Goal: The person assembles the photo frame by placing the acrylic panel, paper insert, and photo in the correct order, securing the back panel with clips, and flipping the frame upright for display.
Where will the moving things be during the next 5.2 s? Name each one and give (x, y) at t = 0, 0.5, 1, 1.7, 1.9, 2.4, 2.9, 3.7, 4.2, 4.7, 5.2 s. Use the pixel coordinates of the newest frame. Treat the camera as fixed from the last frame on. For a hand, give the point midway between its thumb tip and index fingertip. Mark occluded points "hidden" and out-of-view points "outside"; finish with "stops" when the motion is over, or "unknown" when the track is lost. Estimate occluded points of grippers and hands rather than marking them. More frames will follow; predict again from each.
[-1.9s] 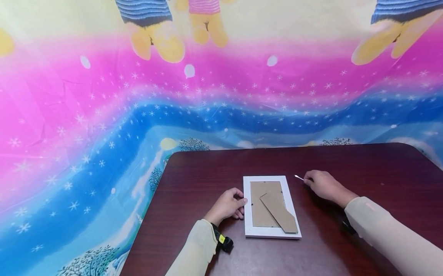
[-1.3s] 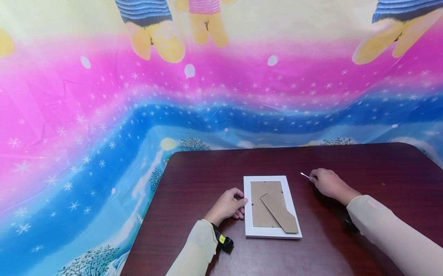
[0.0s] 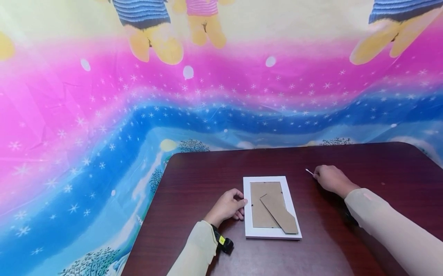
right hand: (317, 177) (319, 176) (319, 176) (317, 171) (313, 170) (304, 173) (296, 179) (288, 182) (286, 187) stops

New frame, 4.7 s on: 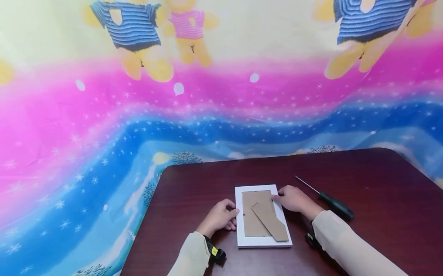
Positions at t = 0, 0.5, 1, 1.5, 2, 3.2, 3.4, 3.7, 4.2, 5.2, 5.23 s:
white photo frame: (262, 215) (262, 215) (262, 215) (262, 215) (262, 214) (259, 213) (259, 211) (258, 209) (258, 208) (253, 209) (253, 209)
left hand: (240, 211) (240, 211) (241, 211) (241, 210) (241, 211) (238, 207) (238, 206) (238, 203) (237, 202) (238, 198) (238, 198)
right hand: (277, 199) (276, 197) (277, 198) (277, 197) (275, 195) (279, 193) (278, 191) (279, 187) (279, 184) (273, 187) (273, 188)

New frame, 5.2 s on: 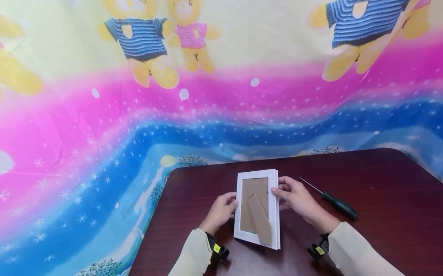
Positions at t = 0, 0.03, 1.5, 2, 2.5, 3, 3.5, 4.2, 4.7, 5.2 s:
white photo frame: (256, 208) (256, 208) (256, 202) (255, 198) (256, 192) (257, 184) (258, 181) (256, 176) (256, 177) (250, 177)
left hand: (242, 198) (242, 198) (246, 189) (245, 188) (247, 188) (254, 192) (257, 192) (256, 191) (248, 189) (242, 188)
right hand: (275, 186) (274, 187) (264, 190) (262, 187) (262, 183) (261, 177) (260, 171) (256, 170) (251, 170) (249, 168)

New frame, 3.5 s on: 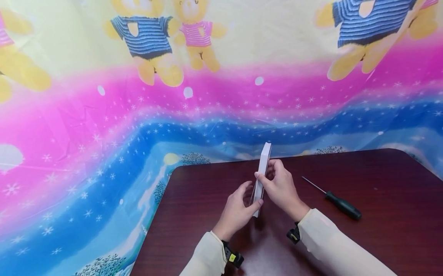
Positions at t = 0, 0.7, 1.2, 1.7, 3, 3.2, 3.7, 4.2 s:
white photo frame: (262, 179) (259, 175) (259, 175) (254, 175) (252, 178) (254, 179) stops
left hand: (260, 191) (259, 189) (251, 187) (245, 186) (240, 187) stops
right hand: (263, 170) (259, 168) (254, 168) (253, 167) (272, 169) (276, 168) (285, 167) (289, 164)

